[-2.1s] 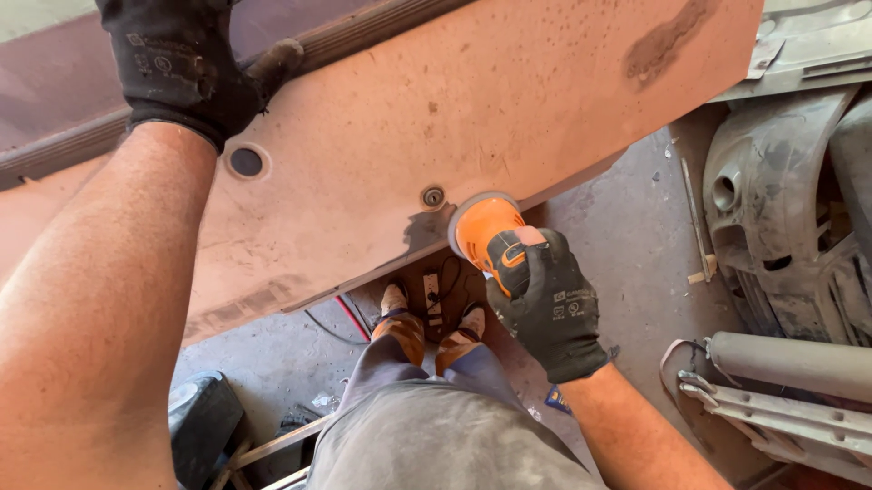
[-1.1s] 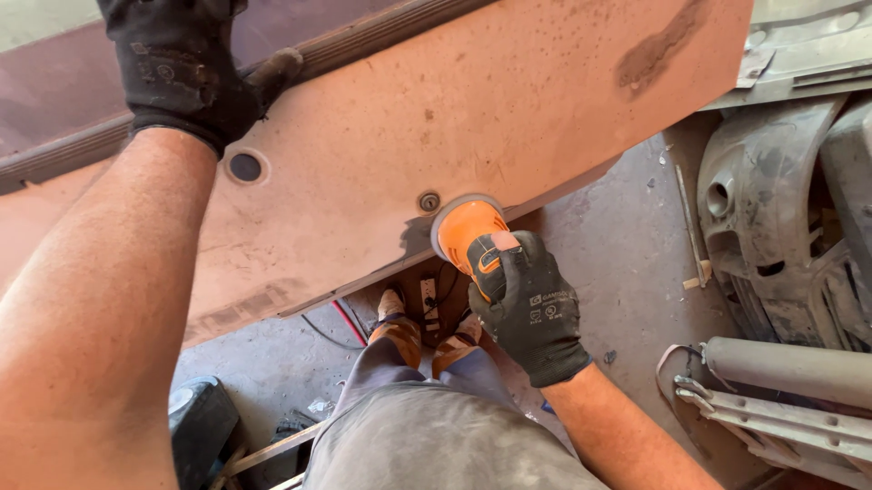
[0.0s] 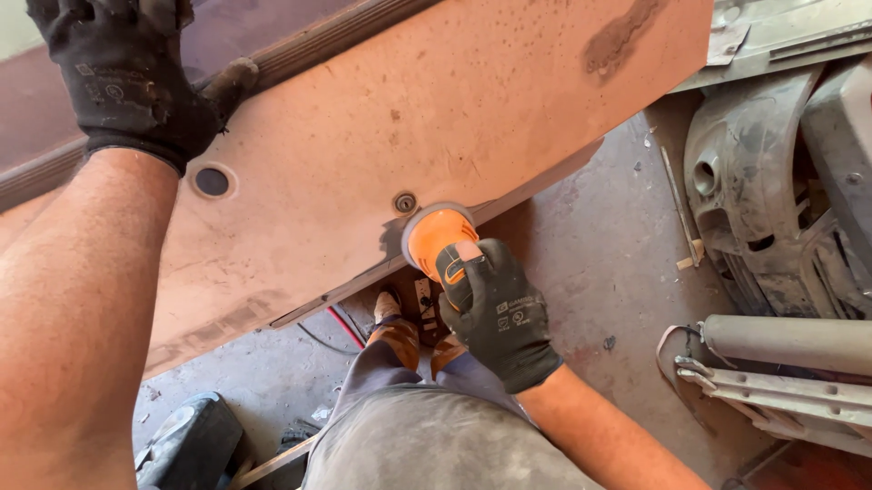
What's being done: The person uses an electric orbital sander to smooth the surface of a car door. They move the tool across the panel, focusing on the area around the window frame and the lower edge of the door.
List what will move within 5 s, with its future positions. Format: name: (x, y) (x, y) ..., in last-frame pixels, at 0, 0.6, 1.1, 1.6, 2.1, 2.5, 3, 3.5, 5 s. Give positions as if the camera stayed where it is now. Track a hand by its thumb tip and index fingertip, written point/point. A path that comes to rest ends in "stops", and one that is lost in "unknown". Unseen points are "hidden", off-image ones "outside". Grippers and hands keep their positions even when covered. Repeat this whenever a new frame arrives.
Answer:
orange electric orbital sander: (447, 250) (496, 226) (443, 249) (504, 221) (471, 245) (484, 236) (411, 267) (385, 267) (671, 72)
left hand: (251, 74)/(177, 9) (254, 74)/(180, 4) (252, 76)/outside (250, 79)/(167, 1) (252, 79)/outside (247, 69)/outside (256, 71)/(191, 13) (261, 71)/(192, 19) (380, 9)/outside
right hand: (451, 294)/(463, 249) (491, 262)/(527, 212) (445, 290)/(458, 245) (499, 255)/(537, 206) (478, 277)/(496, 239) (478, 267)/(510, 225) (418, 306)/(421, 274) (392, 312)/(394, 276) (665, 98)/(720, 15)

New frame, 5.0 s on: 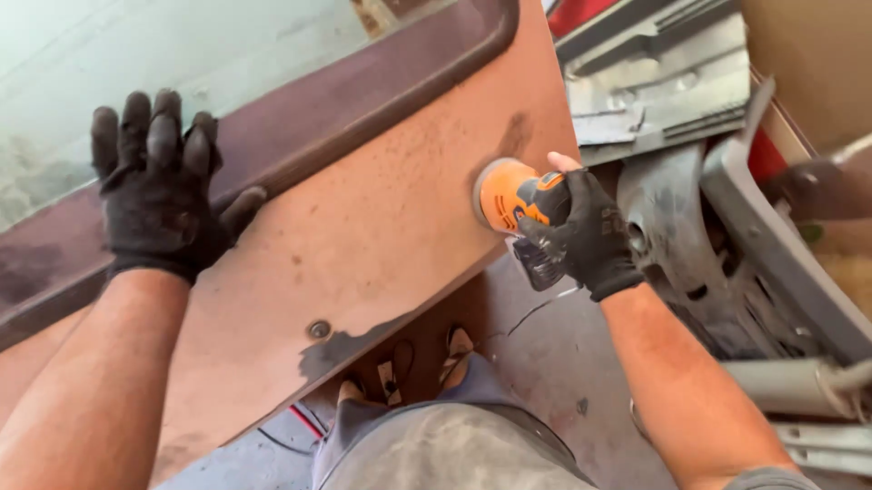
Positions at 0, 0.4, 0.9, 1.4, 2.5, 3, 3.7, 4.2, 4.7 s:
orange electric orbital sander: (525, 201) (551, 152) (539, 147) (499, 182) (531, 155) (498, 213) (533, 161) (515, 170) (525, 160)
left hand: (259, 188)/(202, 114) (259, 196)/(201, 119) (260, 201)/(198, 114) (259, 201)/(197, 118) (262, 206)/(197, 120) (264, 202)/(193, 123) (262, 188)/(206, 111) stops
right hand: (524, 222)/(552, 157) (553, 170)/(581, 112) (539, 167)/(563, 104) (514, 204)/(517, 144) (533, 168)/(555, 111) (513, 239)/(512, 188) (539, 179)/(557, 120) (518, 191)/(534, 130) (530, 186)/(542, 128)

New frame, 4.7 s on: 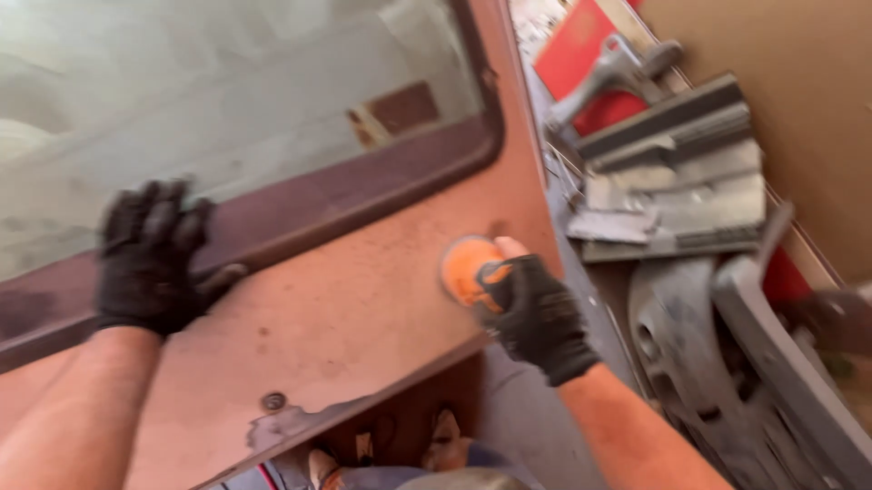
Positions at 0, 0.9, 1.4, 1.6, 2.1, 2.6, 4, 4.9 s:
orange electric orbital sander: (480, 275) (526, 254) (536, 259) (495, 284) (531, 242) (532, 234) (518, 236) (532, 233)
right hand: (482, 300)/(498, 249) (524, 267)/(557, 220) (533, 272)/(565, 230) (497, 302)/(519, 252) (529, 257)/(558, 210) (531, 246)/(559, 210) (517, 247)/(543, 207) (533, 245)/(562, 207)

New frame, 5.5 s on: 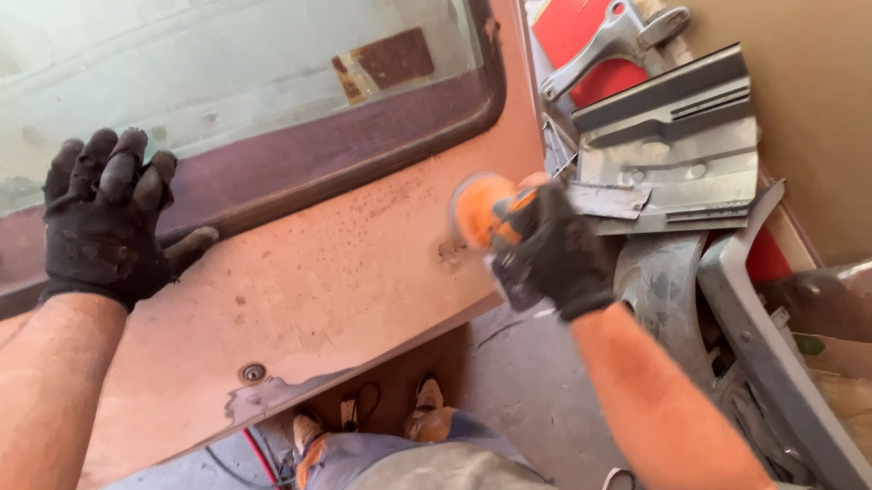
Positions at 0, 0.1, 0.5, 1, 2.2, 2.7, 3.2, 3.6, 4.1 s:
orange electric orbital sander: (496, 216) (475, 242) (493, 233) (500, 224) (530, 230) (514, 204) (502, 208) (456, 277) (447, 276)
left hand: (212, 233)/(164, 159) (211, 235)/(164, 161) (211, 236)/(165, 160) (211, 233)/(164, 159) (200, 235)/(131, 146) (197, 228)/(117, 156) unknown
right hand: (495, 238)/(519, 206) (483, 262)/(503, 220) (490, 258)/(517, 219) (500, 250)/(524, 207) (530, 255)/(553, 210) (518, 228)/(540, 203) (515, 238)/(518, 210) (461, 306)/(450, 281) (460, 308)/(459, 299)

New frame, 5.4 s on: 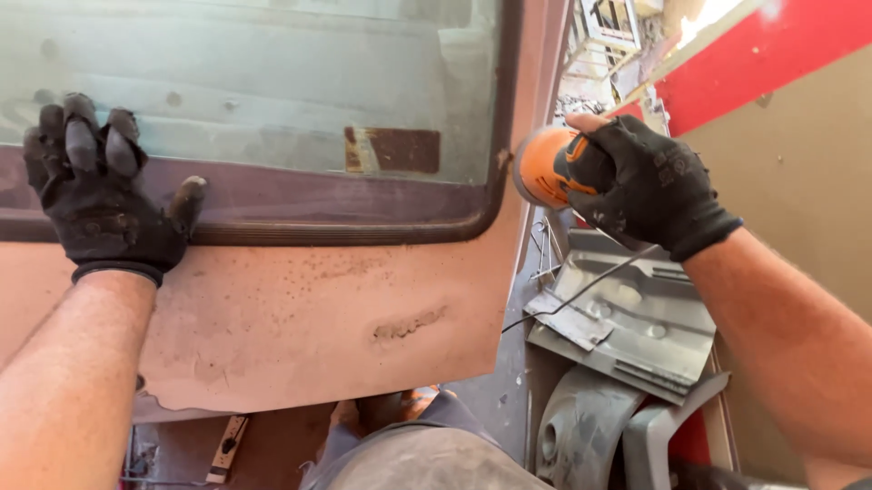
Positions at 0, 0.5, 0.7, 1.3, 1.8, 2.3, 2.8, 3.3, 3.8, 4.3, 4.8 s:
orange electric orbital sander: (561, 169) (553, 157) (550, 151) (549, 155) (550, 162) (549, 160) (551, 151) (554, 143) (553, 150) (554, 156) (554, 148)
right hand: (586, 198)/(575, 114) (581, 195)/(559, 122) (574, 189)/(556, 114) (568, 185)/(552, 112) (573, 198)/(551, 120) (573, 195)/(551, 112) (576, 189)/(556, 107) (584, 173)/(560, 93) (579, 182)/(560, 102) (573, 189)/(563, 111) (578, 177)/(565, 98)

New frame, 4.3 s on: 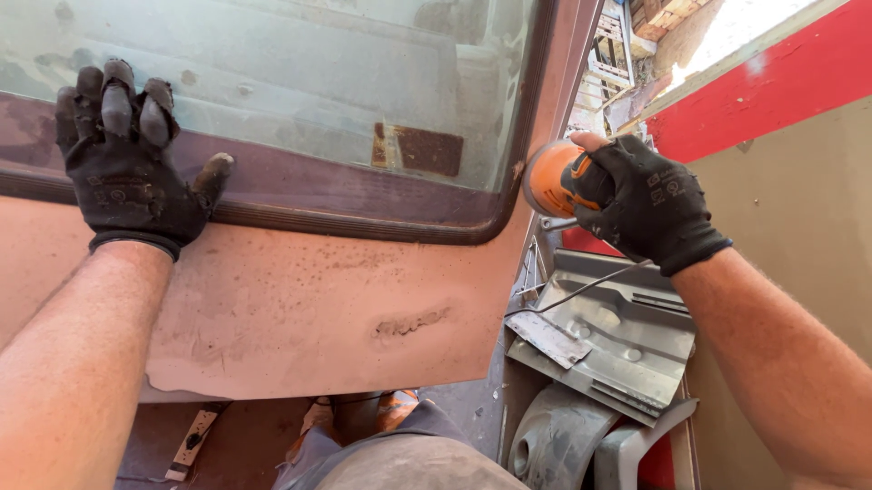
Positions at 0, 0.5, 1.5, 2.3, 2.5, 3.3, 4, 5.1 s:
orange electric orbital sander: (567, 180) (567, 173) (571, 171) (567, 180) (565, 197) (566, 193) (577, 175) (394, 369)
left hand: (224, 165)/(158, 78) (225, 164)/(156, 78) (224, 164)/(157, 79) (225, 168)/(160, 82) (227, 167)/(160, 84) (223, 167)/(155, 79) (228, 159)/(159, 78) (231, 166)/(159, 97)
right hand: (582, 212)/(579, 139) (586, 202)/(582, 127) (588, 195)/(584, 124) (582, 205)/(580, 134) (576, 220)/(577, 153) (577, 217)/(582, 145) (582, 196)/(599, 125) (410, 402)/(406, 371)

